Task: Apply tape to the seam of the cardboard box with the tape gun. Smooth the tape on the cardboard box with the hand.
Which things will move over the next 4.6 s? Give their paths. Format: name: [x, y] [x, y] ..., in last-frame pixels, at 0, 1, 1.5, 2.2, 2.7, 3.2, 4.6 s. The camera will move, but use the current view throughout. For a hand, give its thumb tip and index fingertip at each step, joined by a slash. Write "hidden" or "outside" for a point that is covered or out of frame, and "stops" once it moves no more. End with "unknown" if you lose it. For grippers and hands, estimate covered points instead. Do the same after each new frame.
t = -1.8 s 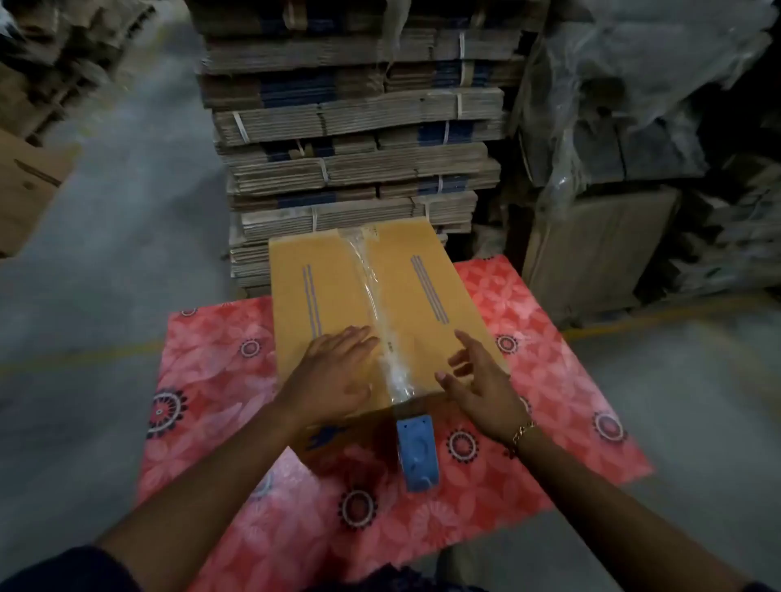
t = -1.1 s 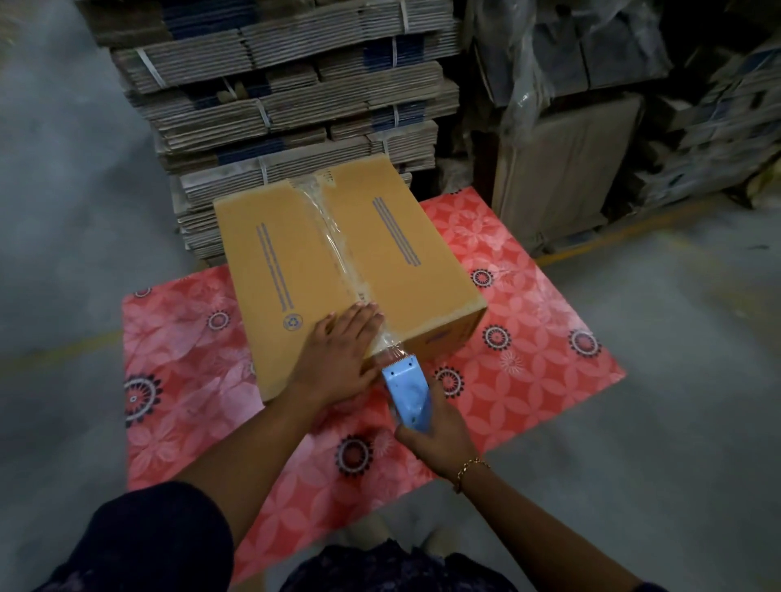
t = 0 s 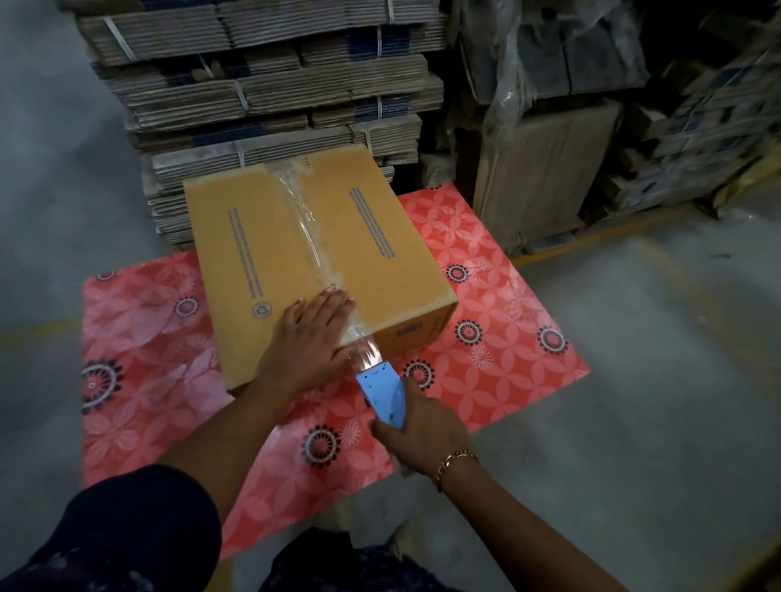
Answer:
blue tape gun with clear tape roll: [383, 395] [419, 434] [362, 410] [374, 413] stops
left hand: [362, 343]/[348, 298] [353, 342]/[345, 301] [351, 342]/[346, 301] [352, 348]/[345, 299] [359, 354]/[359, 377] [348, 355]/[345, 366] [360, 335]/[339, 304]
right hand: [371, 419]/[399, 381] [419, 466]/[432, 406] [380, 442]/[361, 405] [380, 356]/[381, 363] [382, 359]/[380, 362] [370, 347]/[374, 356] [366, 341]/[355, 298]

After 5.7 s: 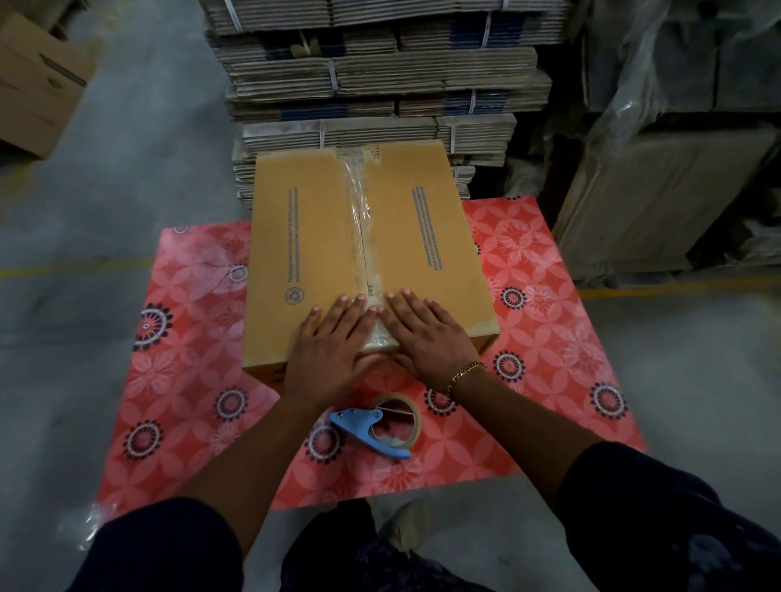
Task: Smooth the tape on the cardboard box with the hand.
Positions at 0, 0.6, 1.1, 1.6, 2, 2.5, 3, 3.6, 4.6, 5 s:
brown cardboard box: [365, 258] [365, 258] [365, 258] [365, 258] [365, 258] [365, 258] [365, 258] [365, 258] [363, 256] [276, 259]
left hand: [379, 352]/[367, 308] [366, 368]/[364, 306] [359, 367]/[364, 308] [374, 348]/[367, 307] [372, 352]/[364, 306] [373, 357]/[366, 309] [374, 356]/[365, 307] [372, 355]/[364, 304] [277, 313]/[251, 304] [177, 324]/[159, 309]
right hand: [395, 354]/[386, 305] [395, 360]/[390, 303] [392, 360]/[388, 305] [385, 347]/[387, 305] [388, 350]/[387, 306] [397, 357]/[386, 308] [390, 354]/[387, 308] [385, 348]/[386, 301] [437, 290]/[454, 295] [347, 298]/[375, 290]

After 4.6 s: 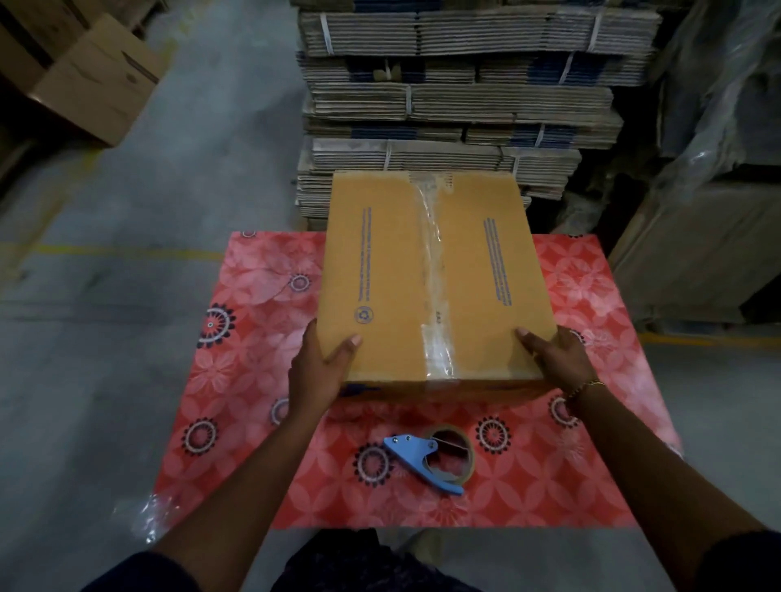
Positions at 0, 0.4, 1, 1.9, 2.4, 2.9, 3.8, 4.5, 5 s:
brown cardboard box: [433, 283] [348, 277] [345, 283] [341, 288] stops
blue tape gun with clear tape roll: [434, 459] [434, 459] [434, 459] [489, 337] [505, 216] [492, 168] [449, 205] [448, 308] [435, 323]
left hand: [356, 334]/[325, 320] [260, 333]/[241, 315] [382, 350]/[372, 314] [480, 326]/[534, 365] [479, 215]/[535, 218] [473, 172]/[516, 188] [438, 203]/[479, 215] [434, 306]/[440, 303] [405, 319]/[400, 287]
right hand: [513, 330]/[523, 334] [425, 329]/[446, 321] [472, 437]/[488, 454] [510, 296]/[501, 255] [549, 368]/[521, 370] [522, 297]/[496, 316] [461, 338]/[461, 351] [452, 407]/[455, 421] [437, 405]/[442, 420]

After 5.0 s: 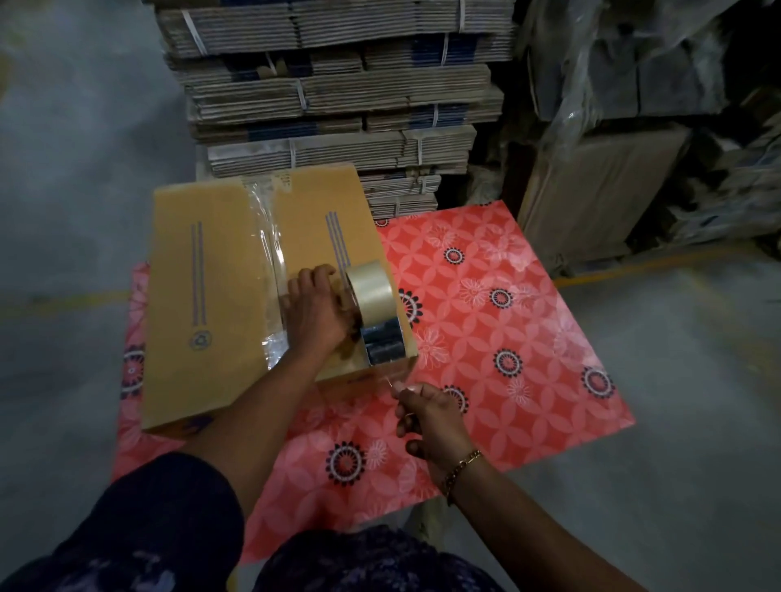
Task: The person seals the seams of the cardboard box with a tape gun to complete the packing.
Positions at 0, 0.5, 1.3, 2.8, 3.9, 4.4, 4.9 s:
left hand: [344, 313]/[332, 282] [365, 394]/[373, 372] [378, 386]/[378, 385] [378, 375]/[375, 378] [380, 364]/[390, 387] [383, 367]/[395, 393] [381, 371]/[389, 380]
right hand: [391, 387]/[398, 399] [392, 391]/[396, 404] [425, 393]/[427, 375] [411, 366]/[411, 365] [390, 359]/[390, 388] [391, 363]/[390, 391] [394, 370]/[387, 380]

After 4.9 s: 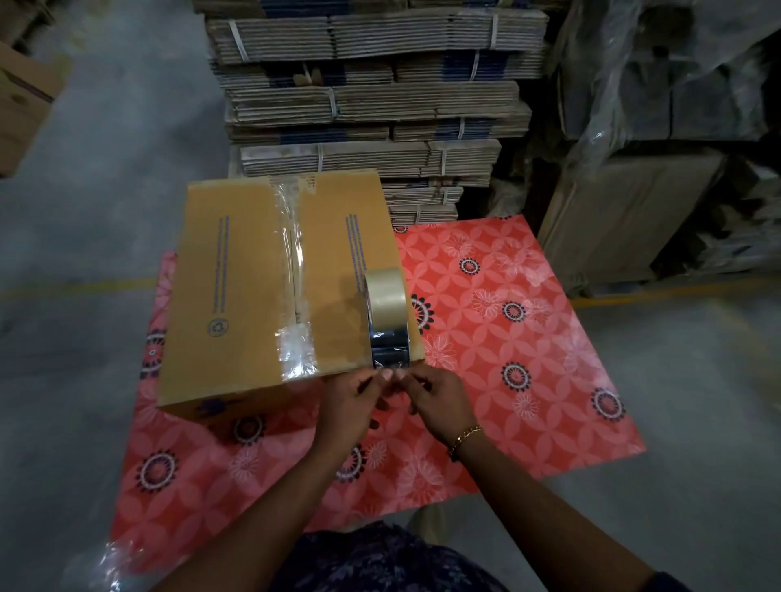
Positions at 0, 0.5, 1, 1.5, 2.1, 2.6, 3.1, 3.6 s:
blue tape gun with clear tape roll: [387, 315] [387, 315] [387, 315] [386, 310] [508, 306] [513, 304] [517, 313] [520, 310]
left hand: [386, 371]/[394, 380] [379, 379]/[387, 384] [379, 384]/[374, 398] [354, 335]/[355, 329] [442, 319]/[429, 309] [434, 321]/[424, 312] [435, 322]/[424, 318] [441, 321]/[427, 304]
right hand: [399, 371]/[392, 381] [408, 376]/[399, 382] [423, 372]/[420, 370] [366, 333]/[396, 317] [500, 320]/[500, 316] [507, 319]/[507, 312] [509, 326]/[508, 326] [538, 323]/[551, 313]

